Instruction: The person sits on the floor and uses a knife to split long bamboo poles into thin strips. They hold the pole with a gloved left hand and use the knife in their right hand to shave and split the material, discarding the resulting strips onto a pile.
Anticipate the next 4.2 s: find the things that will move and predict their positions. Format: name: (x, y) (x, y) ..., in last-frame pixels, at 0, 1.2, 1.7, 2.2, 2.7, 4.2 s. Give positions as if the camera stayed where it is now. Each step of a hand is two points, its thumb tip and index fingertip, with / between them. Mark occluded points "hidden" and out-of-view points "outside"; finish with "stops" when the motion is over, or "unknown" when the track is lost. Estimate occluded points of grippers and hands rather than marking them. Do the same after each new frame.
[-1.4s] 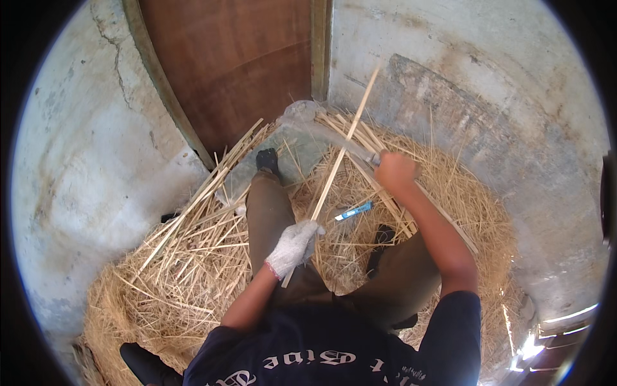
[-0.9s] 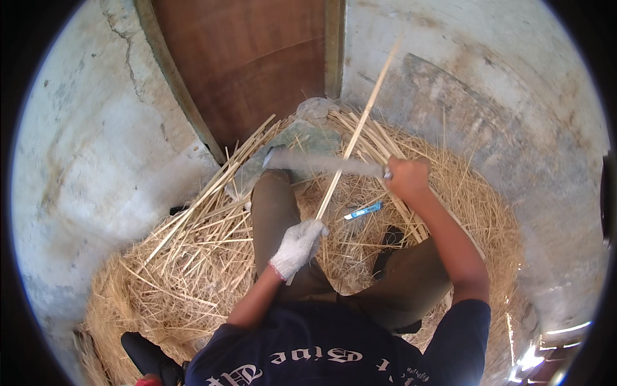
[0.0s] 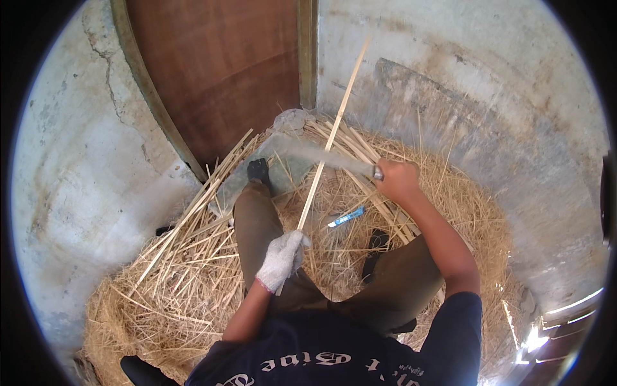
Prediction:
long machete knife: (335, 160) (333, 158) (351, 147) (322, 191) (397, 136) (323, 193)
long bamboo strip: (325, 157) (311, 186) (332, 171) (333, 177) (352, 176) (309, 180)
left hand: (300, 235)/(307, 246) (298, 225)/(302, 240) (309, 234)/(309, 246) (311, 233)/(312, 246) (317, 242)/(316, 255) (303, 230)/(308, 242)
right hand: (380, 171)/(383, 172) (378, 181)/(378, 173) (380, 174)/(382, 169) (365, 189)/(369, 182) (405, 154)/(406, 156) (364, 205)/(367, 197)

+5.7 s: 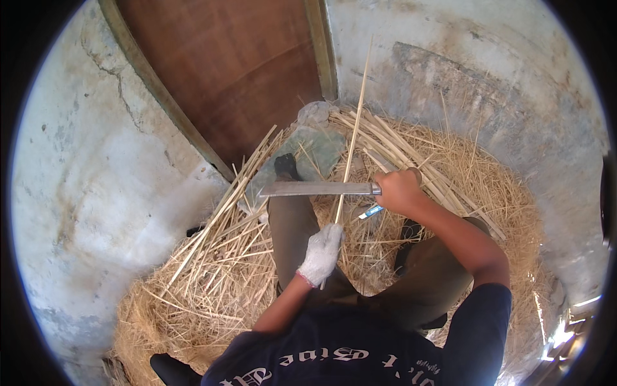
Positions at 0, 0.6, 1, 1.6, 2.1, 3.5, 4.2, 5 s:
long machete knife: (335, 188) (355, 162) (359, 143) (346, 173) (339, 183) (335, 194) (343, 186) (343, 174)
left hand: (336, 228)/(339, 242) (332, 227)/(338, 242) (334, 227)/(337, 241) (331, 227)/(334, 241) (335, 230)/(334, 242) (333, 229)/(335, 242) (335, 232)/(339, 246) (319, 217)/(324, 233)
right hand: (381, 194)/(384, 186) (390, 185)/(395, 176) (395, 173)/(397, 165) (391, 186)/(391, 177) (388, 192)/(387, 185) (389, 191)/(385, 180) (393, 182)/(392, 176) (390, 180)/(386, 169)

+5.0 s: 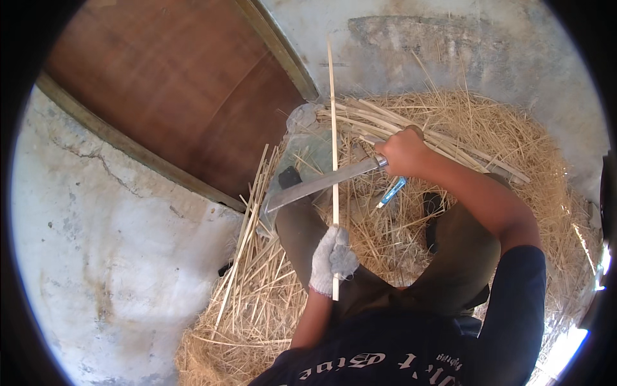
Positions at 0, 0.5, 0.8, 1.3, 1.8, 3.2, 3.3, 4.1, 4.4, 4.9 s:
long machete knife: (341, 175) (330, 210) (334, 192) (361, 101) (353, 134) (440, 96) (465, 100) (406, 88) (377, 127) (372, 143)
long bamboo strip: (335, 164) (327, 180) (333, 174) (336, 165) (335, 160) (362, 222) (358, 224) (416, 81) (400, 83) (395, 87)
left hand: (329, 228)/(337, 243) (322, 238)/(325, 255) (322, 242)/(323, 259) (319, 245)/(318, 261) (323, 248)/(322, 269) (307, 339)/(304, 353) (308, 341)/(306, 355) (382, 166)/(400, 170) (390, 172)/(392, 186) (384, 175)/(385, 188)
right hand: (390, 165)/(383, 155) (384, 178)/(382, 170) (386, 170)/(387, 161) (401, 127)/(400, 121) (408, 122)/(405, 115) (448, 113)/(451, 112) (461, 109)/(464, 111) (434, 127)/(442, 132) (427, 134)/(434, 130) (418, 145)/(423, 137)

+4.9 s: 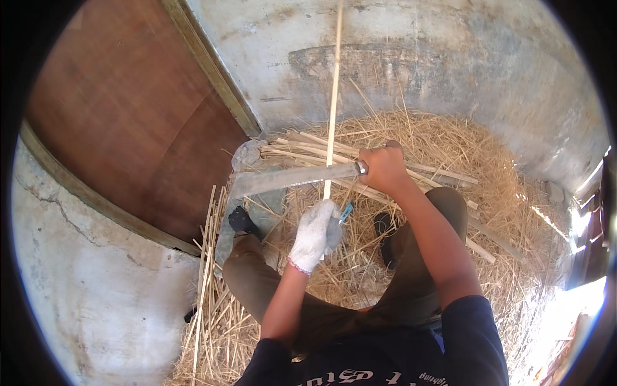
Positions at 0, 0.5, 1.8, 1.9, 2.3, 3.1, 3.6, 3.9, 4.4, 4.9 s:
long machete knife: (314, 175) (337, 137) (307, 156) (314, 142) (426, 95) (387, 112) (432, 98) (435, 90) (286, 214) (281, 234)
long bamboo strip: (333, 118) (335, 134) (342, 120) (349, 121) (230, 167) (270, 253) (326, 253) (324, 241) (289, 242) (290, 246)
left hand: (329, 205)/(332, 218) (335, 213)/(339, 228) (322, 220)/(323, 239) (322, 222)/(323, 242) (302, 263)/(322, 266) (329, 189)/(337, 182) (342, 256)/(336, 256) (317, 274)/(325, 275) (296, 259)/(302, 265) (295, 256)/(302, 265)
right hand: (360, 170)/(364, 162) (366, 155)/(371, 152) (365, 149)/(369, 149) (371, 143)/(376, 142) (395, 125)/(399, 133) (362, 142)/(354, 151) (405, 116)/(401, 126) (401, 116)/(405, 134) (332, 214)/(336, 205) (326, 209)/(330, 208)

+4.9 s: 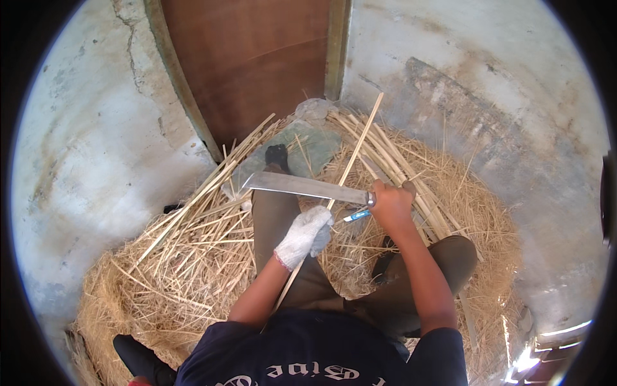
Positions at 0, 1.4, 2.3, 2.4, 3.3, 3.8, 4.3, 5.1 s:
long machete knife: (323, 190) (406, 152) (390, 163) (375, 176) (433, 153) (474, 151) (388, 167) (383, 177)
long bamboo strip: (331, 205) (368, 189) (370, 199) (370, 199) (385, 209) (392, 216) (374, 202) (372, 206)
left hand: (329, 215)/(329, 227) (367, 190)/(368, 202) (377, 202)/(369, 212) (376, 204)/(367, 214) (384, 217)/(375, 227) (384, 231)/(380, 240) (375, 205)/(375, 219) (370, 214)/(368, 224)
right hand: (373, 196)/(378, 197) (432, 183)/(435, 184) (424, 189)/(426, 186) (417, 195)/(419, 190) (450, 173)/(451, 171) (470, 175)/(471, 177) (421, 188)/(423, 185) (424, 196)/(423, 194)

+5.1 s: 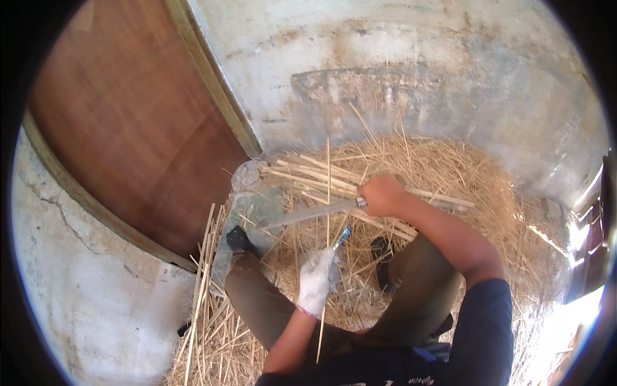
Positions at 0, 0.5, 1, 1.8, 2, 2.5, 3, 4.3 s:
long machete knife: (326, 209) (328, 203) (325, 194) (353, 134) (332, 128) (364, 114) (339, 159) (310, 187)
long bamboo strip: (328, 246) (330, 248) (332, 248) (326, 239) (331, 239) (352, 236) (316, 226) (318, 234)
left hand: (331, 253)/(335, 263) (336, 254)/(336, 265) (336, 252)/(337, 262) (323, 244)/(333, 252) (332, 239)/(338, 246) (344, 258)/(352, 267) (318, 243)/(325, 256) (321, 243)/(325, 259)
right hand: (374, 200)/(374, 198) (376, 197)/(376, 195) (369, 189)/(369, 185) (377, 163)/(382, 167) (342, 169)/(352, 183) (362, 141)/(369, 153) (354, 174)/(360, 173) (355, 183)/(358, 180)

